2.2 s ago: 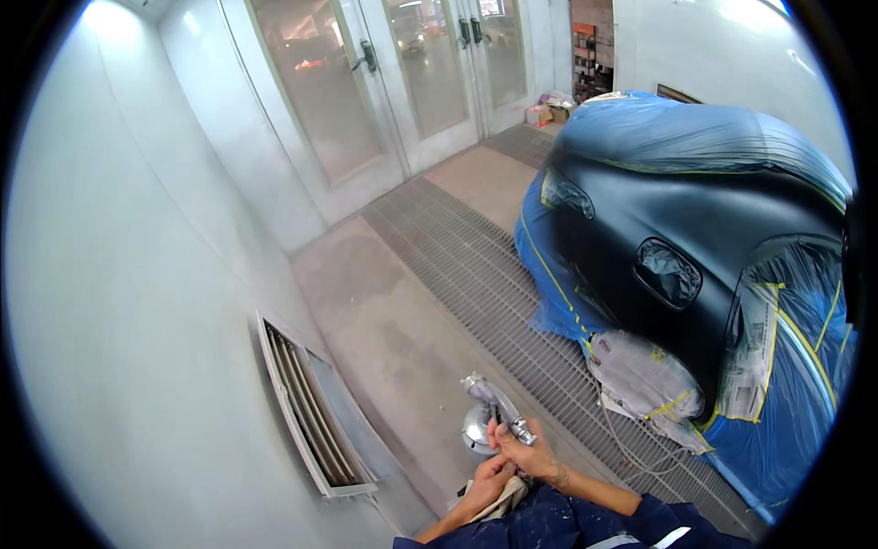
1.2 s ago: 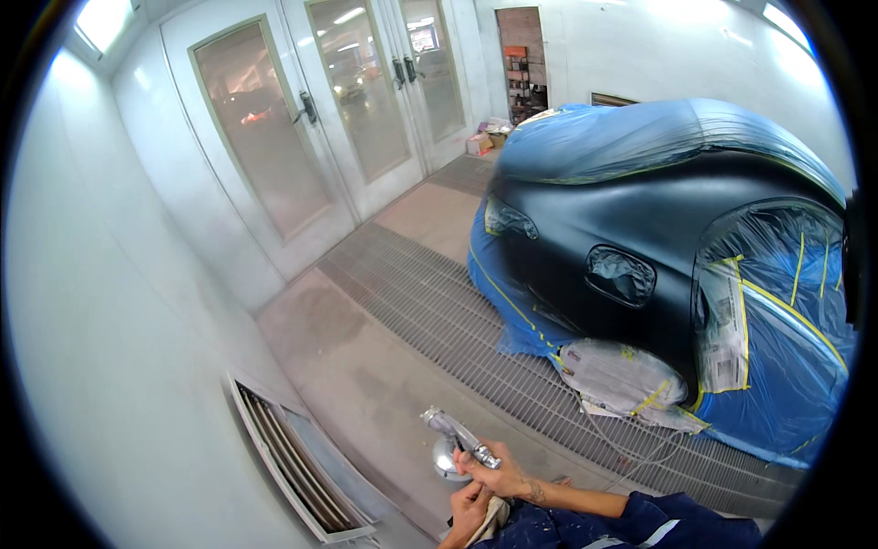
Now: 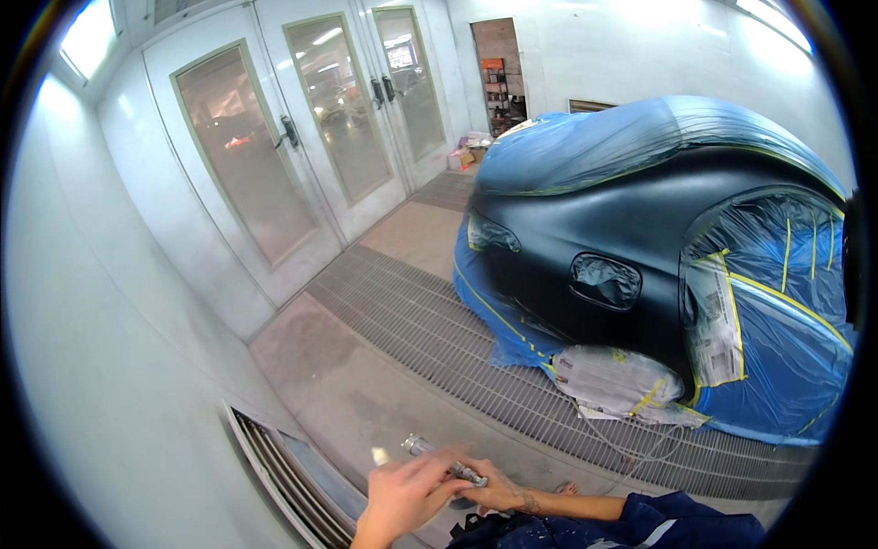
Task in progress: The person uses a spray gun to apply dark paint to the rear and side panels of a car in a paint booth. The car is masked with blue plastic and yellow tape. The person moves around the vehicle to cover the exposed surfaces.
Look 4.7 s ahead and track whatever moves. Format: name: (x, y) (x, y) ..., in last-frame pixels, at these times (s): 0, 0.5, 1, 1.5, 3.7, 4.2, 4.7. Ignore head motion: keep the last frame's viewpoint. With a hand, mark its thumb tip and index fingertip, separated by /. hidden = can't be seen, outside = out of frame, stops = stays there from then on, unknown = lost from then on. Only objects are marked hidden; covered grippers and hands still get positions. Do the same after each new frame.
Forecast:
silver spray gun with cup: (447, 464) (439, 459) (433, 470) (431, 471) (448, 449) (727, 382) (694, 472)
gray air hose: (634, 454) (636, 458) (635, 459) (635, 458) (619, 462) (548, 484) (583, 500)
cream cloth rag: (380, 457) (479, 534) (482, 532) (474, 535) (481, 536) (422, 517) (471, 423)
left hand: (460, 476)/(457, 468) (479, 510)/(482, 500) (477, 516)/(480, 518) (476, 518)/(480, 513) (502, 504)/(503, 499) (435, 493)/(427, 489) (513, 461)/(503, 446)
right hand: (449, 487)/(444, 476) (444, 472)/(440, 474) (442, 485)/(440, 486) (440, 488)/(435, 483) (452, 458)/(443, 455) (760, 409)/(725, 394) (705, 469)/(693, 476)

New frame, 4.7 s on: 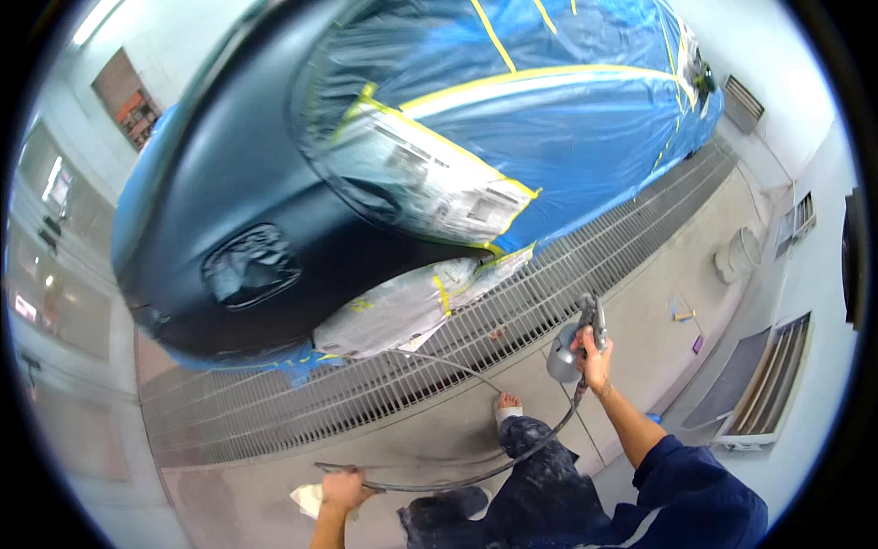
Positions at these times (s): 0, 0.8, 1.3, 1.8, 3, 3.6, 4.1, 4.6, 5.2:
silver spray gun with cup: (578, 339) (516, 322) (534, 330) (497, 327) (416, 359) (338, 395) (325, 410) (453, 340) (429, 360)
gray air hose: (480, 476) (481, 404) (477, 407) (444, 417) (405, 451) (403, 451) (402, 454) (446, 469) (375, 489)
cream cloth rag: (309, 500) (381, 412) (353, 426) hidden (329, 499) (340, 509) (326, 504) (320, 516) (272, 519)
left hand: (381, 490)/(359, 485) (427, 415)/(411, 412) (397, 424)/(383, 422) (335, 453)/(323, 447) (348, 488)/(334, 482) (355, 480)/(345, 481) (345, 477)/(334, 477) (365, 491)/(350, 489) (306, 502)/(296, 497)
right hand: (587, 328)/(580, 341) (518, 327)/(519, 329) (541, 321)/(534, 326) (529, 317)/(513, 328) (417, 358)/(424, 364) (342, 408)/(352, 390) (330, 423)/(339, 412) (455, 344)/(460, 349) (430, 359)/(436, 377)

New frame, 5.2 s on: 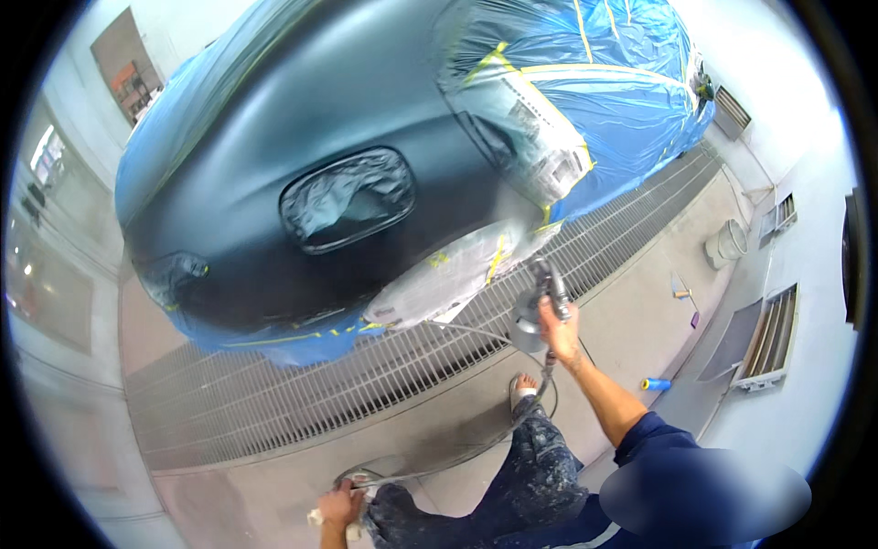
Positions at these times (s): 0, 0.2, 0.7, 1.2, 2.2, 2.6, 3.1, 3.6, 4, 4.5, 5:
silver spray gun with cup: (539, 302) (464, 343) (299, 407) (296, 393) (571, 277) (546, 281) (275, 376) (175, 377) (294, 321) (496, 256) (584, 205)
gray air hose: (473, 456) (422, 485) (333, 519) (355, 532) (520, 465) (460, 483) (307, 529) (275, 541) (335, 522) (438, 491) (480, 439)
cream cloth rag: (327, 522) (289, 532) outside outside (304, 521) (263, 525) outside (237, 548) (244, 528) (235, 487) (247, 464)
left hand: (367, 494)/(351, 491) (323, 506)/(310, 501) (259, 527)/(251, 523) (281, 545)/(271, 540) (374, 504)/(356, 501) (313, 503)/(297, 498) (234, 522)/(230, 518) (228, 547)/(222, 536) (249, 502)/(243, 497) (290, 474)/(274, 471) (316, 454)/(295, 454)
right hand: (543, 299)/(544, 318) (461, 347)/(466, 363) (290, 416)/(305, 417) (289, 396)/(303, 405) (579, 256)/(587, 283) (549, 253)/(557, 287) (263, 356)/(282, 382) (160, 354)/(185, 380) (288, 275)/(315, 317) (510, 209)/(526, 252) (594, 163)/(600, 201)

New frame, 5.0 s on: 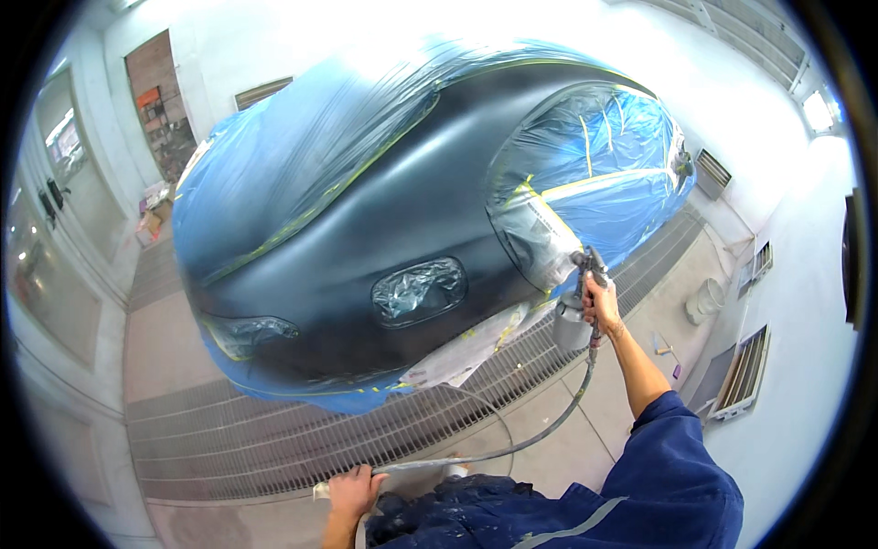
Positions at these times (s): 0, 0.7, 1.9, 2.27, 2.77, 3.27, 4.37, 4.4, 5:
silver spray gun with cup: (580, 298) (382, 363) (302, 343) (441, 327) (541, 294) (495, 290) (498, 262) (507, 263) (406, 211)
gray air hose: (519, 447) (343, 505) (297, 499) (404, 488) (470, 451) (404, 447) (398, 435) (402, 436) (354, 410)
cream cloth rag: (321, 490) (210, 509) (189, 500) (216, 481) (255, 464) (208, 466) hidden hidden hidden
left hand: (385, 477)/(364, 480) (229, 498)/(223, 488) (210, 492)/(206, 484) (260, 488)/(249, 483) (318, 481)/(300, 479) (241, 470)/(232, 469) (246, 454)/(239, 456) (248, 453)/(241, 455) (213, 454)/(210, 455)
right hand: (588, 271)/(591, 295) (378, 344)/(390, 372) (301, 312)/(314, 340) (452, 293)/(461, 322) (554, 262)/(559, 288) (509, 255)/(509, 285) (518, 228)/(517, 261) (529, 228)/(527, 261) (424, 166)/(424, 200)

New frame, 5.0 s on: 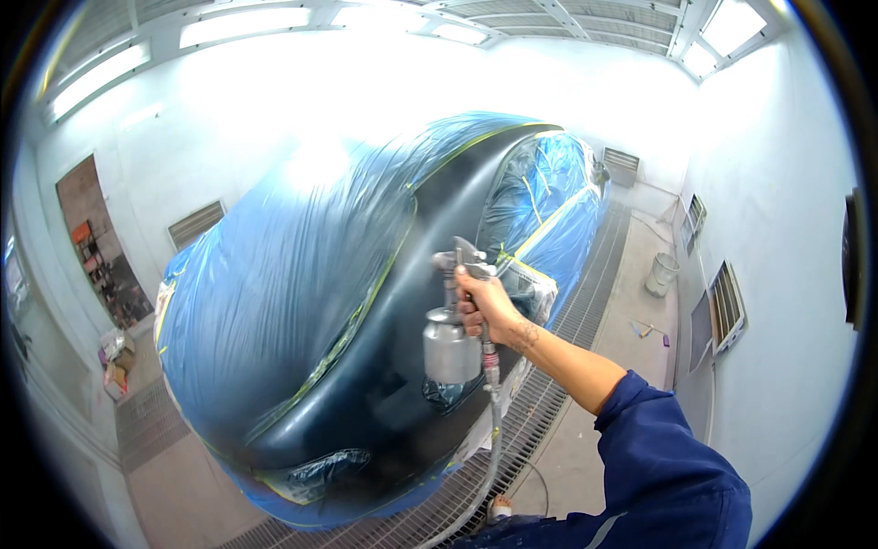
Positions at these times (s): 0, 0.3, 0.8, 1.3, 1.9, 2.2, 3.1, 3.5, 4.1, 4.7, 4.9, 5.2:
silver spray gun with cup: (456, 310) (460, 286) (538, 269) (453, 218) (540, 233) (512, 204) (566, 182) (540, 146) (561, 132) (564, 149) (556, 160) (558, 160)
gray air hose: (487, 483) (495, 464) (522, 432) (489, 392) (542, 365) (525, 334) (604, 301) (623, 231) (613, 201) (619, 221) (623, 231) (624, 226)
left hand: outside outside outside outside (448, 540)/outside (451, 534)/(444, 548) (514, 508)/(506, 516) (572, 413)/(565, 422) (604, 349)/(600, 357) (593, 386)/(586, 392) (594, 368)/(587, 374) (596, 343)/(590, 352)
right hand: (458, 268)/(468, 296) (468, 242)/(471, 269) (546, 230)/(546, 251) (465, 175)/(467, 197) (548, 194)/(547, 212) (524, 165)/(525, 181) (566, 150)/(566, 172) (530, 115)/(542, 134) (557, 106)/(565, 119) (556, 131)/(562, 141) (550, 147)/(552, 158) (551, 145)/(559, 157)

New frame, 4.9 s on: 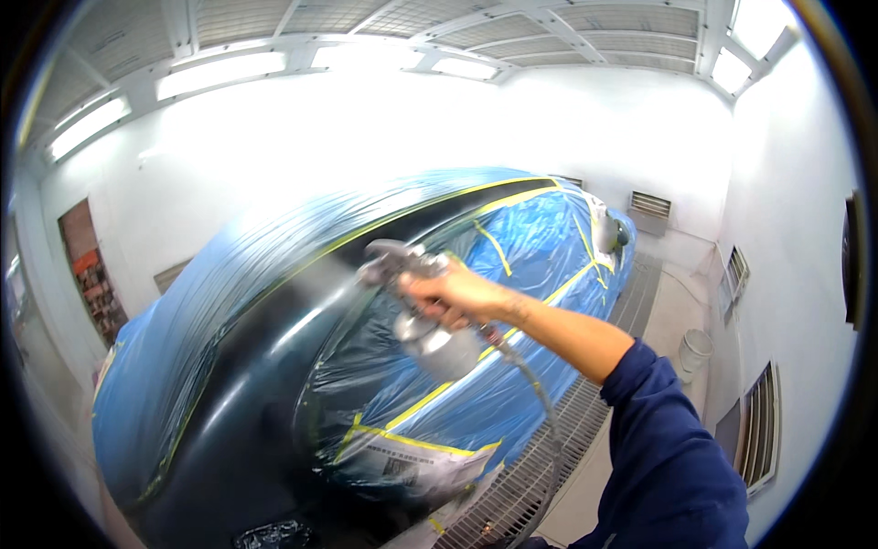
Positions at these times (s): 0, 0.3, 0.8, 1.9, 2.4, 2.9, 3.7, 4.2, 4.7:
silver spray gun with cup: (418, 305) (451, 288) (542, 219) (548, 193) (467, 181) (536, 157) (317, 232) (196, 308) (350, 229)
gray air hose: (556, 453) (576, 425) (592, 337) (604, 299) (600, 284) (587, 282) (482, 439) (366, 543) (381, 508)
left hand: outside outside outside (496, 536)/(486, 543) (495, 535)/(484, 539) (497, 538)/(490, 542) outside unknown
right hand: (402, 277)/(409, 300) (438, 258)/(456, 279) (539, 188)/(547, 206) (535, 160)/(543, 180) (445, 142)/(464, 166) (513, 123)/(526, 140) (267, 212)/(288, 219) (158, 260)/(174, 289) (308, 177)/(325, 199)

